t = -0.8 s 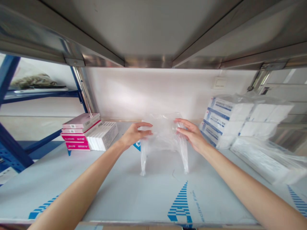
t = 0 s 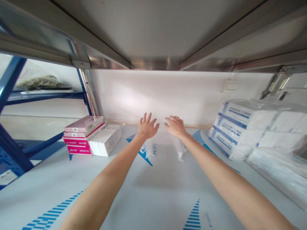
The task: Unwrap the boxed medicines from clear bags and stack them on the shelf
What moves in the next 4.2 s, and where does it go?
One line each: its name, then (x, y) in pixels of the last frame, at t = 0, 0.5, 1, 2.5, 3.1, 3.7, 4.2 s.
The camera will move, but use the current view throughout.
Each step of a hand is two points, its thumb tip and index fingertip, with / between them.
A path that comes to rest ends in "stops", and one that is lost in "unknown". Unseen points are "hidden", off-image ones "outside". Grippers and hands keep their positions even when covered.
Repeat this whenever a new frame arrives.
clear plastic bag: (281, 172) (281, 172) (281, 172) (196, 162) (172, 166) (176, 168) (177, 169)
bundle of white and blue medicine boxes: (280, 175) (280, 175) (280, 175) (195, 166) (172, 167) (176, 170) (176, 171)
left hand: (158, 125)/(156, 120) (159, 134)/(154, 128) (160, 120)/(160, 119) (179, 157)/(184, 142) (158, 172)/(166, 149) (164, 168)/(173, 156) (166, 170)/(172, 161)
right hand: (166, 124)/(166, 120) (159, 135)/(162, 129) (181, 124)/(176, 122) (208, 170)/(197, 144) (182, 174)/(174, 150) (183, 160)/(175, 149) (189, 167)/(181, 162)

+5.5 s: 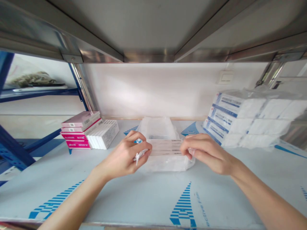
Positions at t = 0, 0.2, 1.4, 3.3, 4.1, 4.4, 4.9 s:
clear plastic bag: (167, 155) (164, 156) (167, 161) (154, 162) (155, 169) (165, 160) (175, 165)
bundle of white and blue medicine boxes: (167, 155) (167, 155) (164, 155) hidden (114, 132) stops
left hand: (148, 151)/(152, 153) (145, 156)/(154, 150) (151, 157)/(148, 145) (146, 154)/(144, 149) (150, 139)/(143, 147) (163, 117)/(154, 121) (163, 123)/(164, 136)
right hand: (189, 151)/(187, 160) (181, 150)/(183, 156) (158, 162)/(155, 148) unknown

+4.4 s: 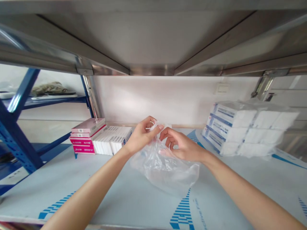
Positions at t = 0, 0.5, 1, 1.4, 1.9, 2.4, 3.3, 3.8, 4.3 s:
clear plastic bag: (166, 165) (174, 171) (180, 163) (173, 168) (167, 178) (169, 180) (156, 157) (159, 154) (162, 161)
left hand: (164, 126)/(156, 129) (163, 131)/(165, 143) (153, 145)/(151, 146) (150, 154)/(148, 154) (143, 149)/(140, 154) (142, 159)/(142, 158) (141, 137)/(138, 126) (146, 143)/(131, 121) (151, 151)/(155, 139)
right hand: (161, 151)/(160, 140) (166, 137)/(167, 138) (184, 130)/(190, 133) (179, 137)/(189, 139) (193, 138)/(193, 139) (194, 136)/(193, 135) (182, 141)/(181, 149) (182, 142)/(182, 140) (174, 172)/(174, 173)

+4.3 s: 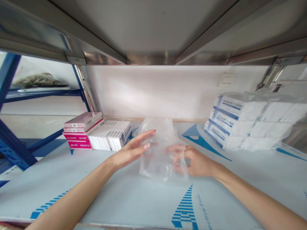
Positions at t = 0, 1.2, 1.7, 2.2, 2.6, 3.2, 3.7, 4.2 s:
clear plastic bag: (163, 157) (160, 137) (161, 137) (162, 137) (162, 136) (161, 138) (164, 156) (161, 161)
left hand: (150, 146)/(155, 134) (144, 142)/(147, 133) (139, 136)/(142, 132) (140, 138)/(142, 134) (135, 138)/(142, 132) (130, 139)/(141, 133) (140, 138)/(135, 147) (141, 130)/(141, 128)
right hand: (175, 168)/(175, 169) (186, 138)/(189, 145) (188, 138)/(189, 142) (191, 138)/(192, 142) (193, 136)/(193, 138) (194, 140)/(198, 145) (184, 135)/(180, 128) (177, 146)/(177, 133)

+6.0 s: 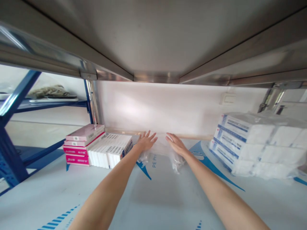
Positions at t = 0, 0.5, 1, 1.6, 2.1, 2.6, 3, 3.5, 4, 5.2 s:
clear plastic bag: (247, 127) (247, 127) (247, 127) (245, 125) (178, 156) (174, 190) (176, 193) (175, 189) (169, 187) (176, 201)
bundle of white and blue medicine boxes: (246, 130) (246, 130) (246, 130) (245, 128) (178, 160) (174, 193) (176, 196) (171, 189) (171, 189) (172, 186)
left hand: (157, 138)/(157, 133) (181, 171)/(185, 162) (202, 193)/(205, 179) (201, 193)/(210, 180) (156, 143)/(163, 137) (164, 185)/(170, 177) (158, 182)/(166, 184) (146, 167)/(143, 167) (146, 179)/(141, 190) (155, 196)/(158, 164)
right hand: (166, 137)/(166, 133) (188, 163)/(182, 156) (241, 145)/(241, 135) (241, 135)/(239, 121) (195, 172)/(196, 148) (187, 221)/(178, 172) (175, 185)/(176, 183) (195, 168)/(196, 161) (190, 192)/(190, 204) (210, 223)/(181, 161)

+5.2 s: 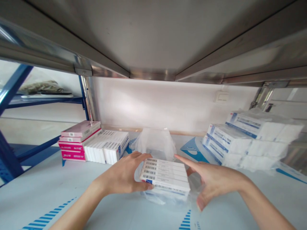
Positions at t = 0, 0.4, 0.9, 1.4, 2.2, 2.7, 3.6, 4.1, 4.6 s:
clear plastic bag: (168, 190) (173, 191) (165, 184) (165, 188) (156, 189) (156, 189) (156, 189) (165, 189) (174, 192)
bundle of white and blue medicine boxes: (165, 178) (165, 177) (166, 166) (173, 144) (122, 133) (98, 134) stops
left hand: (149, 187)/(152, 158) (151, 192)/(154, 154) (146, 186)/(146, 142) (146, 189)/(147, 169) (97, 150)/(94, 139) (99, 147)/(75, 131) (84, 145)/(80, 132) (141, 165)/(140, 162) (167, 124)/(170, 111)
right hand: (198, 209)/(175, 155) (177, 170)/(171, 147) (169, 173)/(166, 140) (176, 133)/(174, 133) (119, 121)/(125, 121) (90, 123)/(103, 122) (113, 133)/(121, 132) (193, 176)/(188, 167) (166, 144)/(161, 134)

